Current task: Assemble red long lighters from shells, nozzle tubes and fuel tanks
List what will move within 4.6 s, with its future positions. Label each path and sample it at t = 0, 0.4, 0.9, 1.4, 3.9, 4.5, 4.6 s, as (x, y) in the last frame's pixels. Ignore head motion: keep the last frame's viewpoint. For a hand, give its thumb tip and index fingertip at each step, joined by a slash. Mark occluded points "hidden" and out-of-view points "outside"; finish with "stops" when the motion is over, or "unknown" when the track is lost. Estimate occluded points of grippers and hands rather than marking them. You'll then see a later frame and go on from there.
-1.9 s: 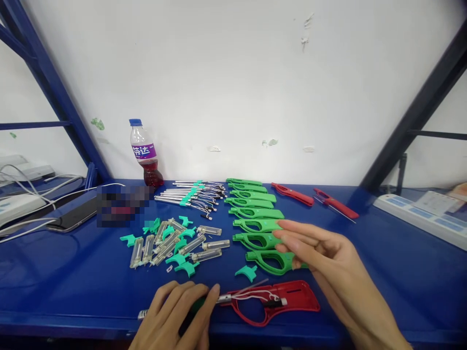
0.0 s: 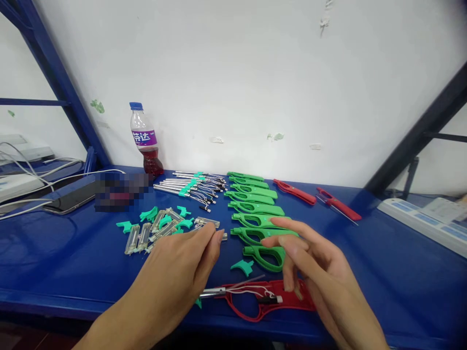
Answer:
red lighter shell half: (271, 297) (271, 297) (271, 297) (269, 295) (278, 295) stops
metal nozzle tube with teal collar and wires: (207, 293) (207, 293) (207, 293) (207, 293) (174, 289) (185, 282) (185, 282)
teal plastic trigger: (243, 266) (243, 266) (247, 266) (244, 256) (258, 289) (265, 291) (267, 290)
left hand: (218, 234)/(212, 255) (219, 245)/(226, 262) (234, 260)/(240, 262) (225, 253)/(236, 254) (232, 289)/(239, 303) (236, 294)/(248, 304) (239, 294)/(250, 305)
right hand: (283, 235)/(267, 221) (267, 248)/(273, 261) unknown

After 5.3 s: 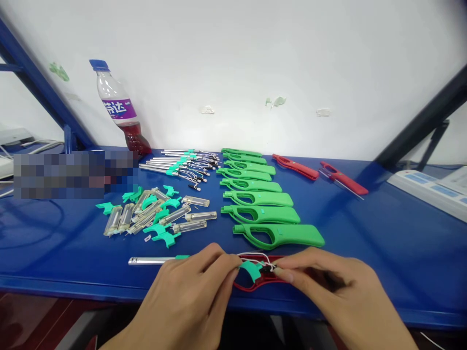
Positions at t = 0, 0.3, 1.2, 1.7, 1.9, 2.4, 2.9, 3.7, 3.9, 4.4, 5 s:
left hand: (229, 266)/(244, 267) (230, 268)/(248, 269) (223, 263)/(248, 259) (221, 259)/(246, 258) (219, 259)/(248, 256) (223, 257)/(249, 252) (216, 255)/(248, 255) (246, 269)/(254, 260) stops

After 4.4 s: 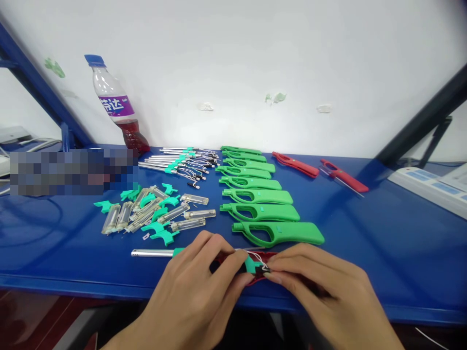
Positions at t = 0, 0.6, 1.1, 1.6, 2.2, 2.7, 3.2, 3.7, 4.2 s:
metal nozzle tube with teal collar and wires: (168, 253) (169, 253) (168, 253) (171, 253) (170, 252) (169, 251) (217, 251) (187, 248) (189, 249)
left hand: (241, 265)/(251, 257) (242, 265)/(253, 254) (241, 266)/(251, 255) (240, 266)/(253, 259) (242, 263)/(253, 255) (243, 268)/(253, 262) (207, 251)/(218, 257) (191, 251)/(224, 253) (189, 248)/(225, 253)
right hand: (270, 267)/(267, 274) (275, 263)/(267, 271) (273, 267)/(270, 274) (266, 267)/(266, 262) (270, 267)/(266, 274) (269, 267)/(266, 279) (277, 261)/(271, 266) (273, 265)/(269, 271) (265, 272)/(269, 273)

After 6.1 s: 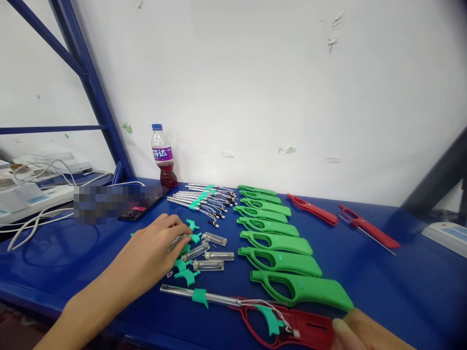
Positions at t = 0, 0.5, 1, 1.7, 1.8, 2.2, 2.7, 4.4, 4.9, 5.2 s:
clear fuel tank: (220, 256) (220, 256) (223, 249) (258, 221) (256, 222) (257, 224) (257, 224) hidden (244, 253) (237, 254)
small metal valve lever: hidden hidden hidden hidden hidden (175, 273) (183, 260) (226, 250) (222, 253) (219, 250)
left hand: (190, 236)/(190, 239) (210, 254)/(215, 255) (207, 245)/(214, 247) (166, 268)/(171, 276) (165, 271)/(173, 276) (160, 274)/(170, 279) (182, 256)/(175, 273) (230, 246)/(229, 252) (224, 249)/(227, 253) (222, 246)/(221, 251)

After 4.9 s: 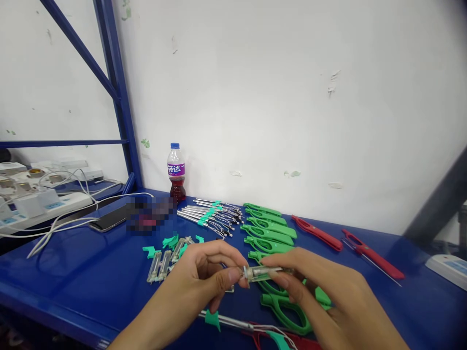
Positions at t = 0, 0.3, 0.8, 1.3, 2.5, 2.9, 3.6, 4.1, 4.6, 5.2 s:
clear fuel tank: (263, 273) (256, 274) (246, 283) (238, 281) (314, 255) (313, 257) (330, 273) (319, 347) outside outside
small metal valve lever: (244, 272) (242, 268) (238, 280) (233, 279) (301, 245) (300, 247) (312, 262) (301, 336) (310, 340) (309, 338)
left hand: (248, 268)/(246, 273) (247, 265)/(241, 270) (241, 264)/(219, 278) (244, 267)/(207, 277) (269, 321)/(280, 338) (266, 317)/(275, 337) (265, 309)/(281, 314) (278, 312)/(294, 319) (281, 321)/(297, 329) (283, 326)/(297, 333)
right hand: (275, 272)/(260, 271) (273, 280)/(241, 263) (274, 291)/(235, 275) (283, 300)/(237, 274) (313, 262)/(309, 256) (312, 265)/(306, 258) (337, 278)/(320, 271) (328, 342)/(305, 337) outside/(322, 341) outside/(319, 336)

